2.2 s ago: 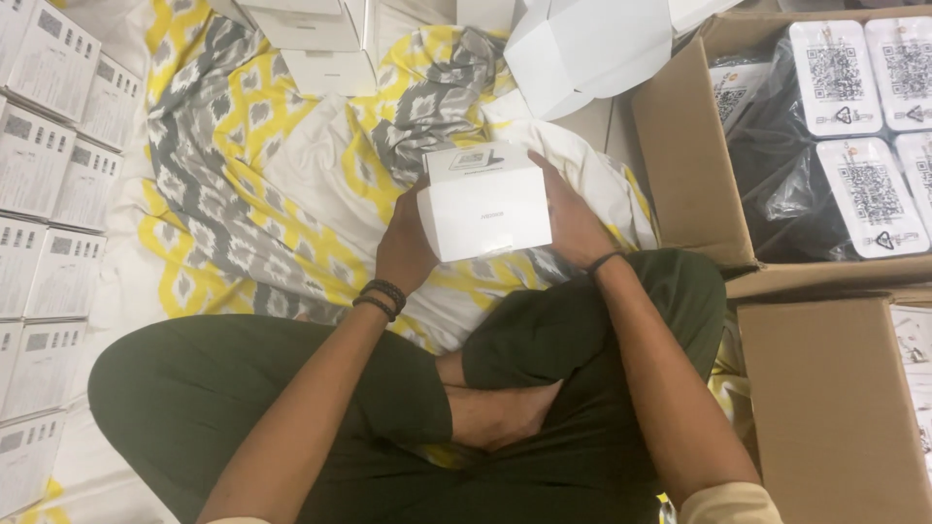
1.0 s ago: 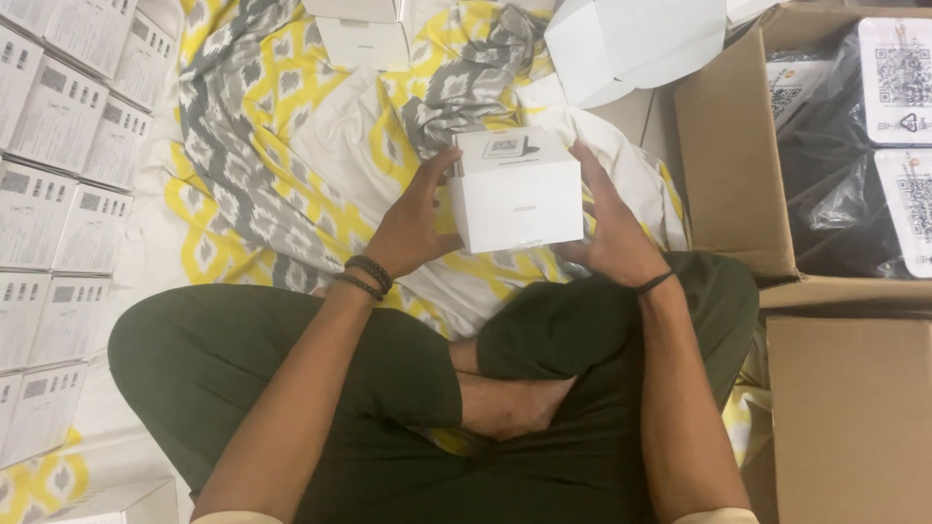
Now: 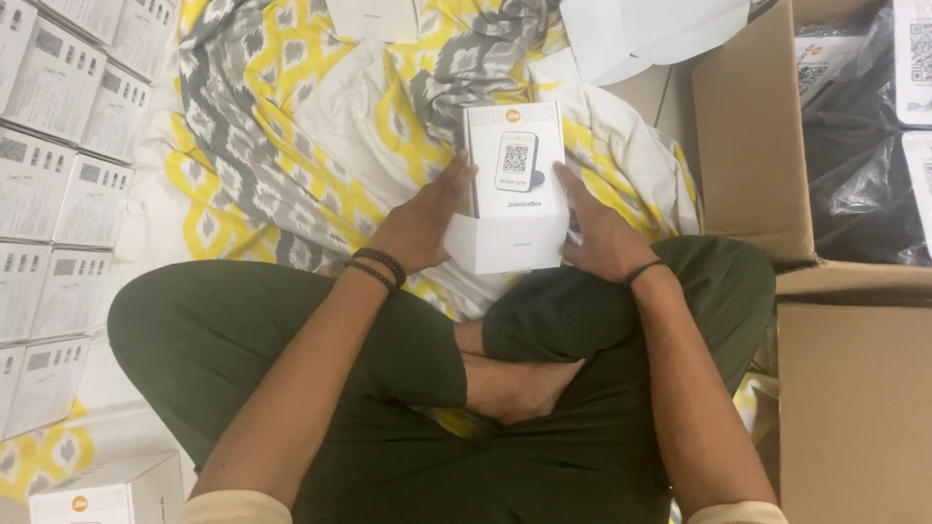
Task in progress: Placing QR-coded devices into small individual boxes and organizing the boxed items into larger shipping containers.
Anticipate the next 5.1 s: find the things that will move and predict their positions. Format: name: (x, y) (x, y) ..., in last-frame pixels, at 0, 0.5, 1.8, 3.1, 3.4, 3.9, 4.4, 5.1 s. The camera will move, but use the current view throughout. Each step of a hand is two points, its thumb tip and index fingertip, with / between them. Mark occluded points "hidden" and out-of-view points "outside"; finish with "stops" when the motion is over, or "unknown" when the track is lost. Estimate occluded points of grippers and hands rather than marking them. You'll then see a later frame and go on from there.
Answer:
white Jio product box: (513, 186) (502, 178) (530, 157) (526, 155) (522, 158) (516, 155) (492, 160) (361, 56)
left hand: (442, 245)/(471, 165) (461, 194)/(453, 139) (491, 120)/(457, 95) (492, 174)/(480, 103) (476, 175)/(477, 104) (467, 180)/(467, 150) (484, 205)/(459, 137) (384, 114)/(322, 40)
right hand: (563, 250)/(561, 167) (576, 227)/(564, 156) (595, 166)/(594, 132) (581, 180)/(586, 154) (588, 187)/(582, 158) (552, 202)/(567, 149) (512, 211)/(535, 147) (372, 135)/(394, 76)

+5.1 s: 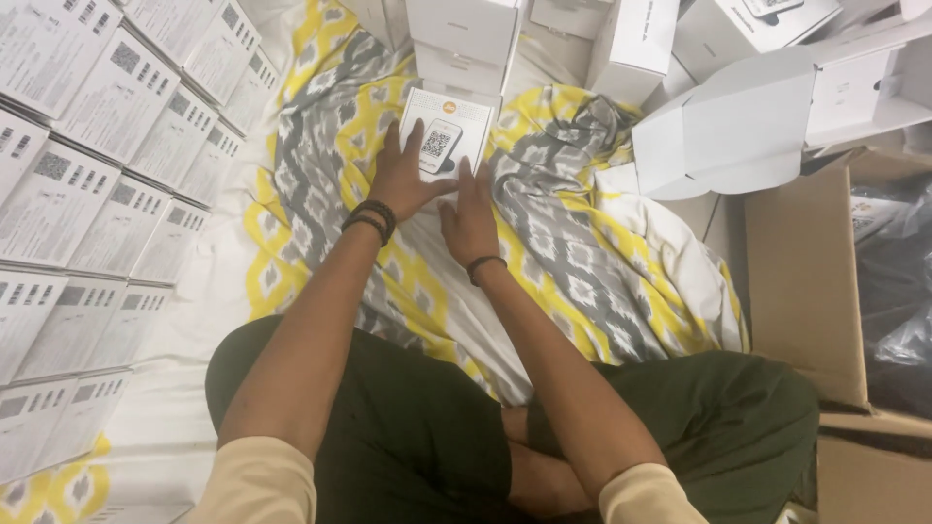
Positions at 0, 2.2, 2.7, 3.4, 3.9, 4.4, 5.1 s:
white Jio product box: (444, 138) (410, 169) stops
white Jio product box: hidden outside (30, 67) (550, 258) (525, 279) (513, 278) (516, 312)
right hand: (440, 204)/(469, 158) outside (360, 51)/outside (594, 336)/(647, 246) (575, 339)/(583, 288) (545, 337)/(558, 301) (566, 311)/(572, 306)

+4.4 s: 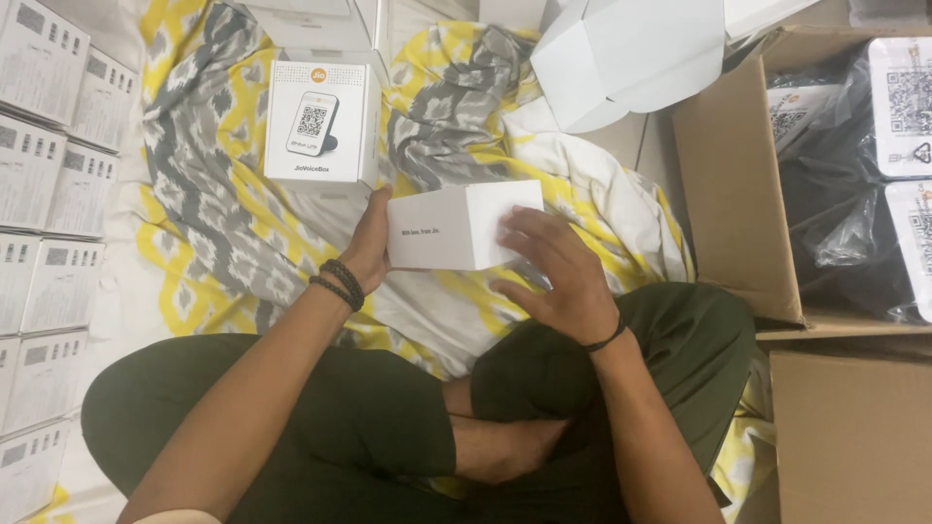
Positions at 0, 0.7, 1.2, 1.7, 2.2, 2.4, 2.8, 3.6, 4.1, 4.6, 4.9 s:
white Jio product box: (463, 226) (467, 260) (468, 210) (478, 206) (482, 213) (486, 208) (500, 203) (503, 194) (504, 189) (510, 182) (510, 182)
left hand: (385, 185)/(417, 204) (415, 188)/(433, 193) (411, 175)/(421, 149) (447, 252)/(429, 189) (444, 249)/(429, 205) (467, 230)/(439, 189) (480, 205)/(453, 169) (459, 223)/(446, 193) (482, 216)/(463, 154) (773, 175)/(818, 111) (756, 115)/(781, 77)
right hand: (499, 282)/(504, 242) (505, 250)/(510, 243) (488, 233)/(493, 226) (489, 195)/(493, 193) (503, 144)/(499, 149) (511, 114)/(509, 118) (520, 89)/(521, 95) (499, 221)/(490, 191) (502, 204)/(501, 188) (835, 162)/(866, 144) (812, 113)/(819, 83)

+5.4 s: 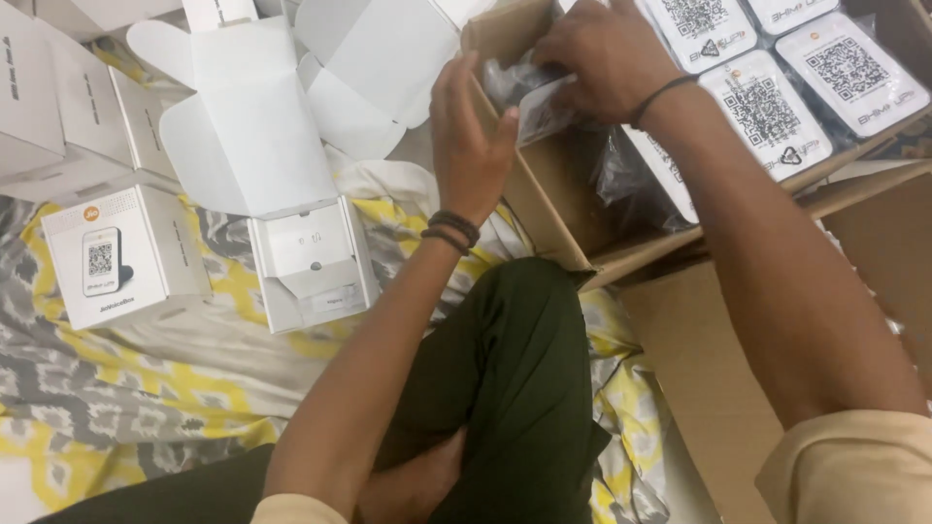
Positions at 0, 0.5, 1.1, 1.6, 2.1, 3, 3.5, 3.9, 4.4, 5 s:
white Jio product box: (309, 255) (309, 255) (305, 261) (316, 260) (314, 264) (316, 258) (336, 253) (355, 272) stops
plastic-wrapped QR device: (542, 90) (439, 174) (323, 268) (329, 250) (338, 267) (324, 270) (340, 266) (355, 284) stops
QR code card: hidden hidden hidden hidden hidden hidden hidden hidden (826, 388) (785, 374)
left hand: (506, 106)/(470, 48) (280, 212)/(304, 163) (275, 289)/(268, 270) (267, 285)/(274, 269) (266, 282)/(275, 271) (333, 318)/(307, 269) (352, 315)/(321, 252) (586, 285)/(597, 237) (812, 363)/(818, 355) (808, 357)/(805, 337)

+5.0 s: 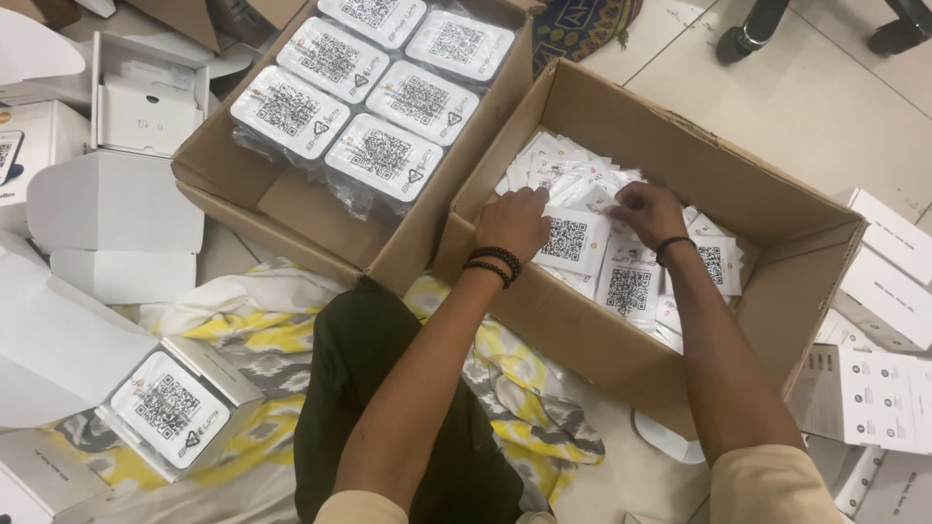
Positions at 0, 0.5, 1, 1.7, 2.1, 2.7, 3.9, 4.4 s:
white Jio product box: (175, 400) (175, 400) (175, 400) (175, 400) (112, 393) (111, 378) (136, 381) (58, 403)
QR code card: (571, 237) (520, 174) (31, 395) (102, 412) (100, 418) (91, 410) hidden hidden
left hand: (548, 221)/(540, 207) (459, 188)/(440, 140) (38, 410)/(16, 401) (74, 439)/(42, 434) outside outside/(3, 420) (1, 471)/(54, 436) outside
right hand: (607, 219)/(621, 207) (539, 99)/(540, 90) (35, 358)/outside (116, 382)/(82, 355) (8, 311)/(21, 300) (104, 317)/(103, 317) (138, 350)/(139, 332) (66, 371)/(77, 347)

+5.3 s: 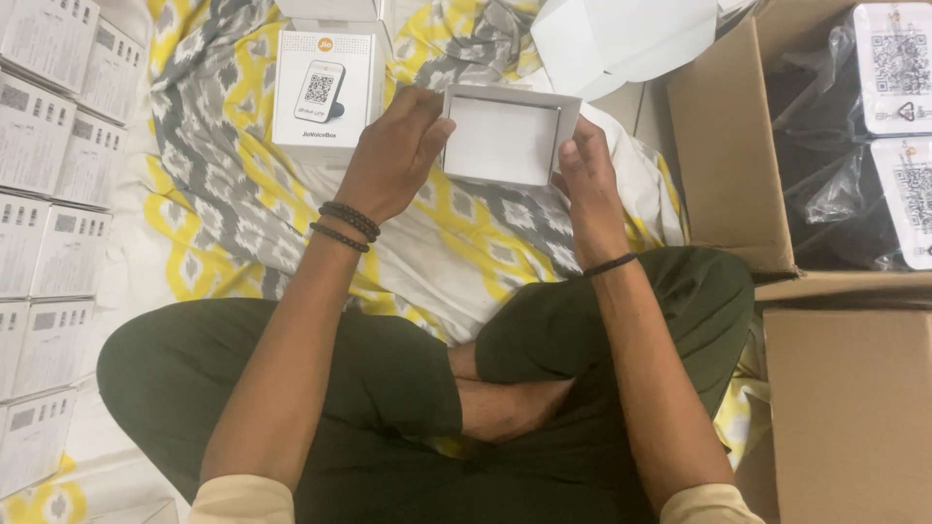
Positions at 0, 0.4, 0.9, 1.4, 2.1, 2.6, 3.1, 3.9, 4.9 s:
white Jio product box: (505, 137) (502, 132) (486, 147) (307, 72) (315, 174) stops
white Jio product box: hidden hidden hidden hidden hidden hidden outside (496, 194) (484, 186)
left hand: (451, 124)/(442, 112) (450, 127)/(442, 117) (435, 161)/(430, 120) (302, 142)/(256, 78) (46, 97)/outside unknown
right hand: (571, 141)/(562, 119) (577, 140)/(570, 133) (533, 186)/(538, 143) (353, 163)/(359, 107) (128, 98)/(47, 1) unknown

